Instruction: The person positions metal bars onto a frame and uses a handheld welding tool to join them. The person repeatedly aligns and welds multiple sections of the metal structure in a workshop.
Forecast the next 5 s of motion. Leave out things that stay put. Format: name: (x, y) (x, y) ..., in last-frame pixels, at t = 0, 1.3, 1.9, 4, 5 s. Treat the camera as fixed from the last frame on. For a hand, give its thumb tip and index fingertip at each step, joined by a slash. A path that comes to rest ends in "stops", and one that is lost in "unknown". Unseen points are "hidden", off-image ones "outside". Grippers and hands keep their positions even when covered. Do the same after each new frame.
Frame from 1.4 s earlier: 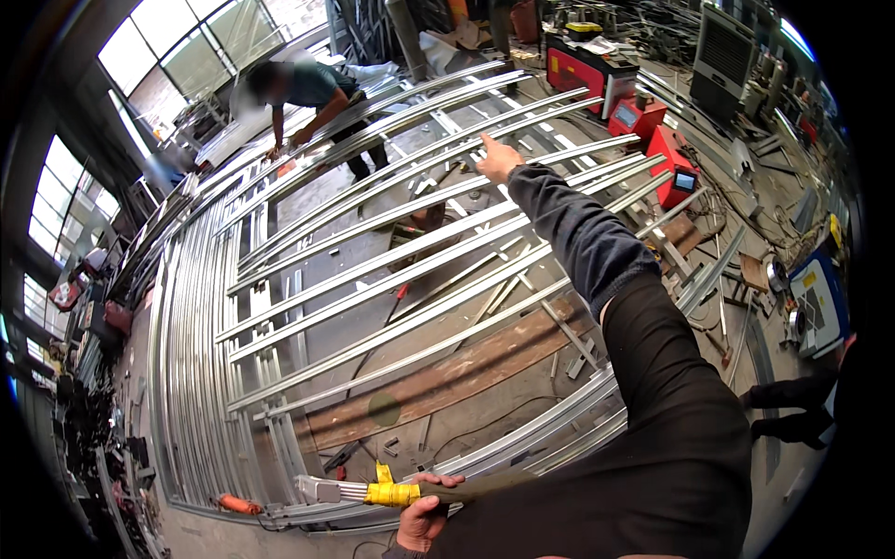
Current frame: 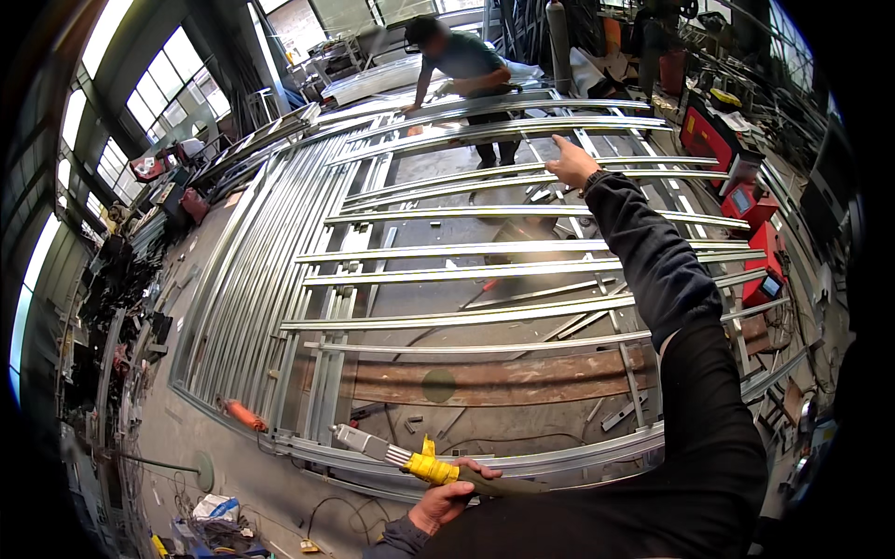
silver handheld welding gun with yellow-taped grip: (385, 450) (402, 417) (387, 423) (462, 417) (465, 420)
left hand: (470, 487)/(476, 468) (482, 472)/(494, 457) (436, 488)/(441, 469) (391, 477)/(393, 460) (396, 478)/(396, 462)
right hand: (548, 164)/(555, 135) (424, 441)/(406, 432) (409, 439)/(396, 433) (461, 444)/(479, 420) (464, 446)/(476, 427)

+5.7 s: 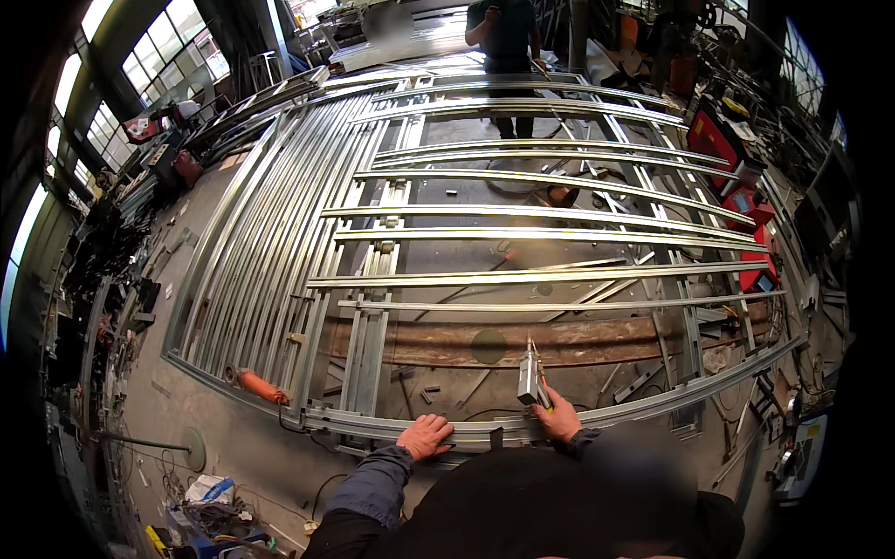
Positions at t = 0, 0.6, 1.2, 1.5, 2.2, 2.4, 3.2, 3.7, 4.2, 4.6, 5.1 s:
silver handheld welding gun with yellow-taped grip: (530, 380) (531, 377) (535, 374) (462, 406) (431, 409) (436, 411) (437, 400) (408, 380) (401, 394) (375, 420) (353, 446)
left hand: (448, 447)/(450, 429) (448, 448)/(451, 429) (454, 445)/(456, 426) (453, 444)/(459, 426) (433, 444)/(436, 424) (434, 444)/(437, 425) (431, 445)/(436, 424) (430, 446)/(435, 424) (423, 444)/(427, 436) (416, 444)/(421, 434) (408, 443)/(402, 424)
right hand: (532, 407)/(540, 385) (537, 405)/(545, 380) (542, 404)/(540, 408) (471, 432)/(473, 430) (446, 438)/(441, 418) (448, 439)/(445, 422) (446, 426)/(444, 407) (422, 409)/(420, 412) (417, 421)/(411, 420) (388, 436)/(387, 424) (366, 459)/(367, 440)

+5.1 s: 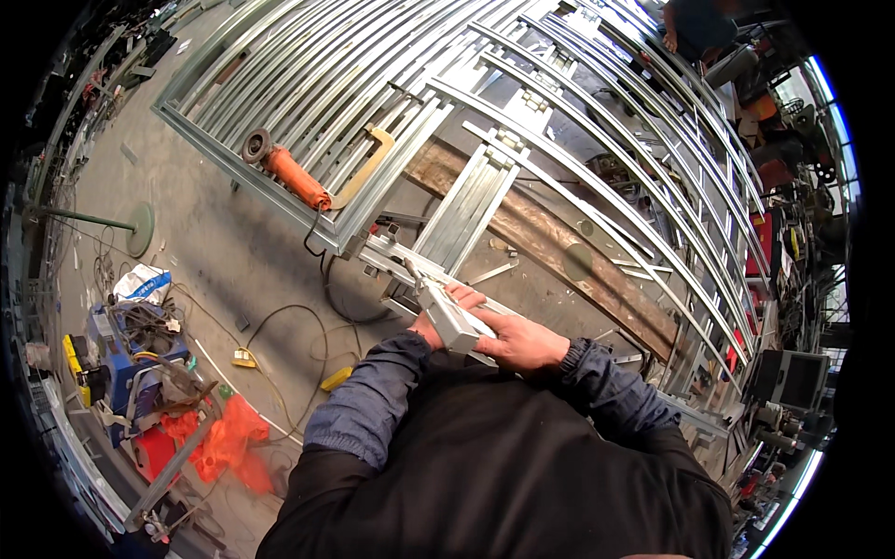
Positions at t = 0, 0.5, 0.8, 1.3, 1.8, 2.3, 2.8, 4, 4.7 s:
silver handheld welding gun with yellow-taped grip: (447, 316) (428, 323) (426, 324) (424, 324) (422, 324) (423, 327) (423, 326) (428, 323) (474, 299)
left hand: (476, 325)/(480, 300) (473, 340)/(490, 317) (474, 340)/(492, 316) (473, 338)/(490, 316) (474, 339)/(489, 318) (476, 335)/(491, 317) (474, 335)/(491, 316) (476, 341)/(490, 316) (474, 324)/(478, 315)
right hand: (471, 344)/(463, 313) (452, 354)/(442, 314) (453, 353)/(442, 312) (448, 354)/(444, 321) (446, 355)/(442, 321) (446, 355)/(444, 322) (446, 354)/(443, 319) (451, 353)/(451, 324) (501, 325)/(481, 318)

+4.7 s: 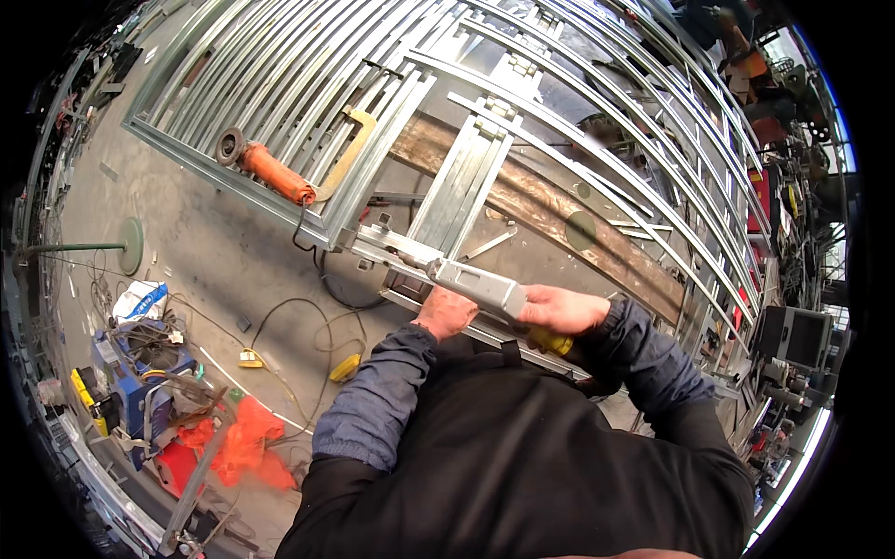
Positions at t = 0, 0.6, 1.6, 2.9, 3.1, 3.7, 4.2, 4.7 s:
silver handheld welding gun with yellow-taped grip: (478, 288) (466, 242) (469, 245) (655, 337) (639, 349) (602, 383) (604, 379) (508, 381)
left hand: (479, 307)/(482, 297) (484, 312)/(498, 299) (474, 312)/(493, 301) (555, 341)/(569, 327) (568, 342)/(580, 334) (562, 338)/(571, 329) (570, 340)/(583, 327) (569, 336)/(584, 319)
right hand: (509, 314)/(487, 306) (489, 251)/(483, 281) (492, 255)/(486, 284) (665, 367)/(639, 357) (649, 374)/(632, 358) (614, 408)/(609, 375) (610, 408)/(606, 376) (531, 407)/(530, 367)

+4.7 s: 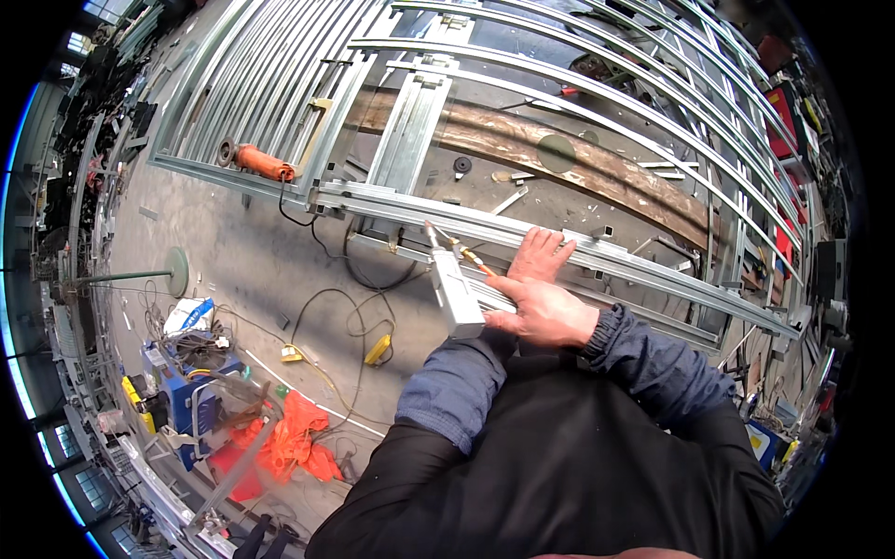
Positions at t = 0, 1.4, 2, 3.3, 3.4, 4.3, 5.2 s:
silver handheld welding gun with yellow-taped grip: (457, 293) (346, 250) (348, 250) (350, 252) (354, 247) (411, 187) (387, 156)
left hand: (561, 263)/(573, 240) (575, 277)/(579, 241) (574, 279)/(578, 241) (572, 274)/(578, 241) (573, 274)/(578, 240) (569, 270)/(569, 250) (562, 272)/(574, 260)
right hand: (486, 321)/(488, 280) (363, 271)/(383, 249) stops

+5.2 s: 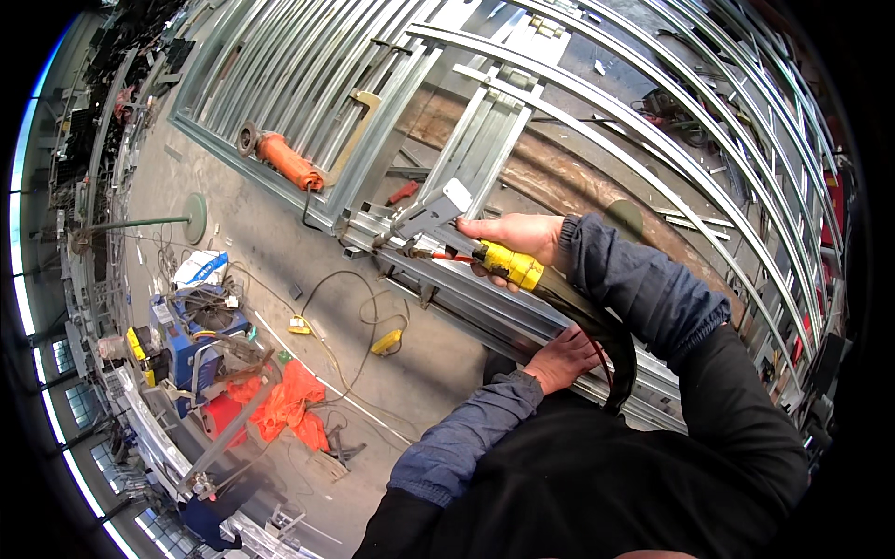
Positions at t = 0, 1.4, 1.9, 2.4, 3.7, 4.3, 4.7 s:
silver handheld welding gun with yellow-taped grip: (435, 215) (447, 221) (645, 400) (625, 439) (554, 412) stops
left hand: (588, 363)/(603, 356) (587, 362)/(600, 354) (588, 350)/(607, 339) (568, 343)/(582, 331) (510, 311)/(531, 292) stops
right hand: (457, 222)/(459, 264) (471, 233)/(484, 284) (645, 445)/(638, 399) (621, 471)/(626, 440) (564, 441)/(571, 410) stops

